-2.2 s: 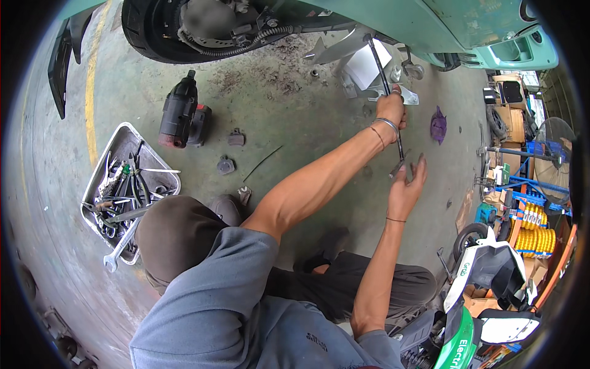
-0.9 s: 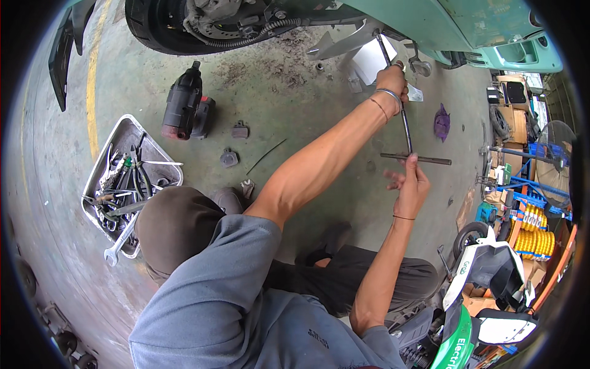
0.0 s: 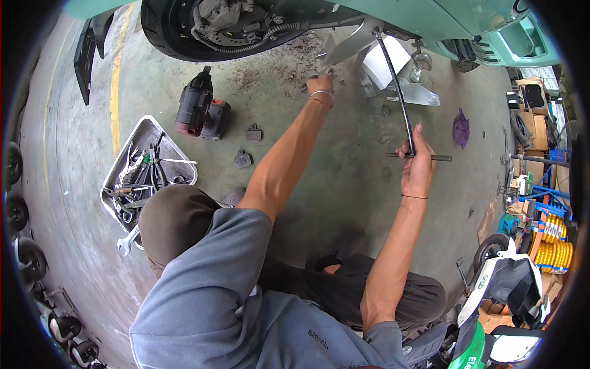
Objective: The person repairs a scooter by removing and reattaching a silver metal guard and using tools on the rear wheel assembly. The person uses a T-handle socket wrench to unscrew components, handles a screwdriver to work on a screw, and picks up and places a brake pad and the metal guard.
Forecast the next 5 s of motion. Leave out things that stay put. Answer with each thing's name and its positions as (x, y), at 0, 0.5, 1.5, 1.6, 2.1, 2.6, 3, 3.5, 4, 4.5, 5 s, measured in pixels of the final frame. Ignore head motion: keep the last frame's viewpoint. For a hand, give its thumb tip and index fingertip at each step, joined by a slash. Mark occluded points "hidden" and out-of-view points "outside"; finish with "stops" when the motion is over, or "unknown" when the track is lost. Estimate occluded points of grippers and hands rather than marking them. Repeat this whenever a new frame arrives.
T-handle socket wrench: (399, 94) (405, 91) (396, 92) (396, 93) (387, 86) (397, 91) (397, 92) (397, 94) (390, 99) (400, 92) (405, 98)
long silver metal guard: (348, 45) (349, 42) (344, 37) (344, 37) (335, 29) (336, 37) (330, 36) (328, 33) (337, 23) (333, 20) (318, 24)
left hand: (306, 57)/(294, 58) (328, 67)/(313, 53) (314, 74)/(291, 47) (319, 73)/(295, 45) (326, 61)/(310, 37) (315, 61)/(297, 56) (299, 60)/(279, 55) (289, 50)/(275, 35) (296, 19)/outside (292, 20)/outside (244, 12)/(234, 10)
right hand: (408, 109)/(391, 116) (424, 123)/(413, 127) (415, 121)/(400, 119) (415, 121)/(401, 120) (409, 120)/(394, 116) (416, 122)/(415, 133) (424, 127)/(412, 124) (419, 144)/(413, 129) (392, 130)/(394, 136) (416, 118)/(397, 124) (417, 120)/(408, 118)

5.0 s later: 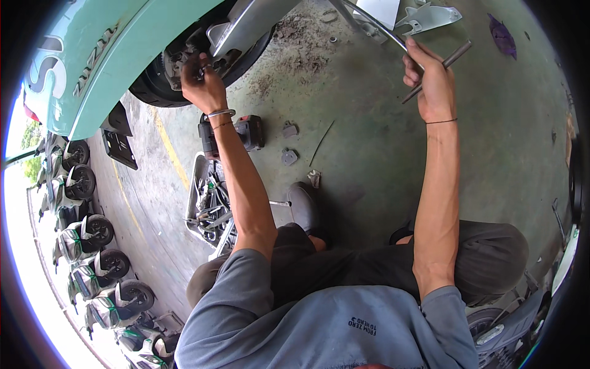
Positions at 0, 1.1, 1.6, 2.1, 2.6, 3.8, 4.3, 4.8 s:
T-handle socket wrench: (383, 28) hidden hidden (402, 100) (420, 74) (412, 95) (403, 115) (332, 108)
left hand: (203, 54)/(198, 55) (221, 66)/(204, 57) (216, 65)/(203, 56) (215, 66)/(203, 56) (333, 70)/(329, 61) (344, 55)/(340, 48) (350, 53)/(348, 53) (285, 70)/(288, 62)
right hand: (410, 42)/(403, 47) (416, 36)/(410, 55) (417, 33)/(414, 53) (418, 33)/(419, 47) (436, 87)/(437, 101) (438, 129)/(422, 123) (430, 164)/(418, 157) (368, 142)/(358, 139)

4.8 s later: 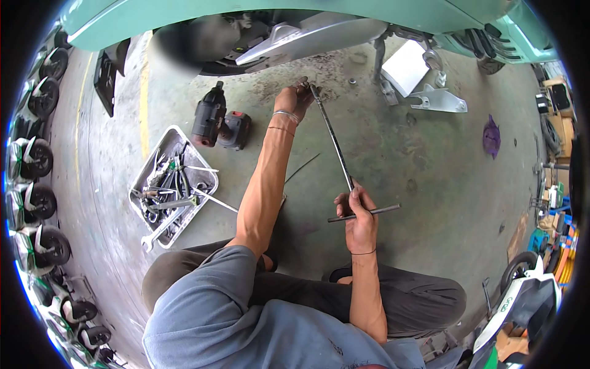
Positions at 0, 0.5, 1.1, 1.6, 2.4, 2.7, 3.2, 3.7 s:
T-handle socket wrench: (336, 148) (346, 150) (328, 156) (329, 154) (306, 148) (300, 149) (292, 145) (293, 147)
left hand: (299, 87)/(305, 82) (296, 90)/(305, 87) (287, 78)/(301, 87) (285, 78)/(299, 83) (267, 64)/(279, 57) (269, 54)/(281, 46) (259, 53)/(266, 49) (264, 49)/(268, 45)
right hand: (357, 191)/(346, 183) (363, 193)/(355, 186) (350, 195)/(344, 183) (348, 196)/(344, 184) (318, 204)/(324, 185) (306, 201)/(314, 182) (299, 196)/(308, 178) (297, 195)/(308, 175)

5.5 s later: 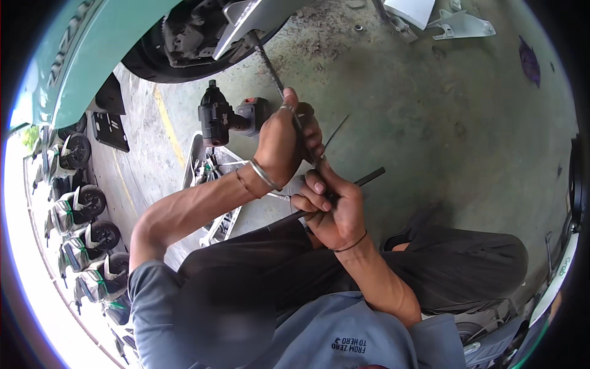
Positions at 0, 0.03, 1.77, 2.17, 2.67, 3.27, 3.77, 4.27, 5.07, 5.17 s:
T-handle socket wrench: (293, 115) (287, 111) (314, 107) (311, 107) (314, 109) (309, 105) (314, 108) (308, 107) (299, 97) (309, 98)
left hand: (288, 88)/(310, 114) (288, 87)/(306, 115) (329, 98)/(319, 114) (310, 83)/(310, 85) (341, 106)/(335, 127) (322, 87)/(316, 102) (333, 99)/(330, 122) (328, 95)/(319, 124) (301, 73)/(303, 84) (305, 79)/(306, 81)
right hand: (332, 159)/(313, 156) (333, 159)/(312, 155) (369, 198)/(346, 221) (361, 202)/(390, 187) (359, 196)/(359, 190) (362, 197)/(380, 185) (360, 186)/(365, 175) (347, 191)/(354, 184) (379, 153)/(381, 143) (390, 171)/(419, 150)

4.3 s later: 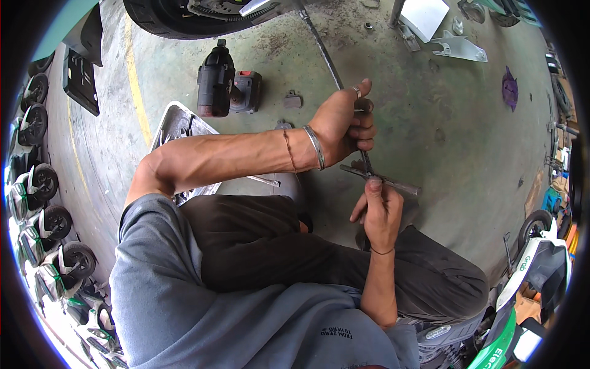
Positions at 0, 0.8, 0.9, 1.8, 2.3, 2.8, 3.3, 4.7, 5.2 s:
T-handle socket wrench: (343, 90) (337, 80) (346, 84) (339, 85) (419, 102) (446, 66) (451, 55) (337, 94) (329, 97)
left hand: (371, 85)/(358, 110) (345, 55)/(350, 66) (348, 62)/(353, 65) (344, 44)/(347, 58) (424, 60)/(428, 68) (433, 17)/(444, 23) (434, 6)/(441, 9) (329, 55)/(339, 51) (326, 52)/(335, 50)
right hand: (369, 180)/(365, 174) (406, 149)/(404, 141) (421, 167)/(444, 153) (400, 136)/(370, 134) (435, 156)/(429, 149) (463, 107)/(468, 96) (465, 92)/(469, 81) (352, 146)/(358, 129) (342, 148)/(346, 133)

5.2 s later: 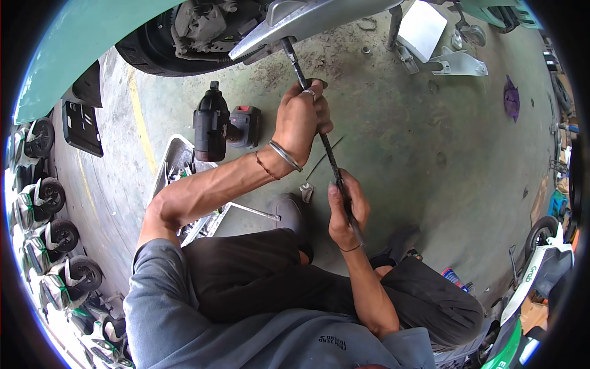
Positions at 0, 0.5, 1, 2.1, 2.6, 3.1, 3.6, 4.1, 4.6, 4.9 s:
T-handle socket wrench: (323, 134) (328, 124) (328, 124) (311, 128) (313, 129) (397, 153) (397, 148) stops
small silver metal footpeg: (407, 61) (407, 61) (407, 61) (407, 61) (407, 61) (407, 61) (407, 61) (404, 66) (299, 137) (294, 115)
left hand: (315, 91)/(324, 88) (323, 86)/(329, 83) (316, 75)/(326, 82) (351, 205)/(336, 197) (347, 199)/(323, 217) (262, 132)/(258, 120) (230, 128)/(191, 102) (230, 123)/(191, 104) (304, 153)/(285, 131) (283, 128)/(279, 102)
right hand: (334, 188)/(339, 172) (366, 177)/(356, 197) (369, 172)/(347, 169) (363, 174)/(337, 178) (365, 173)/(338, 178) (428, 172)/(423, 176) (384, 73)/(394, 65) (397, 74)/(410, 70) (310, 158)/(295, 152) (296, 116)/(298, 106)

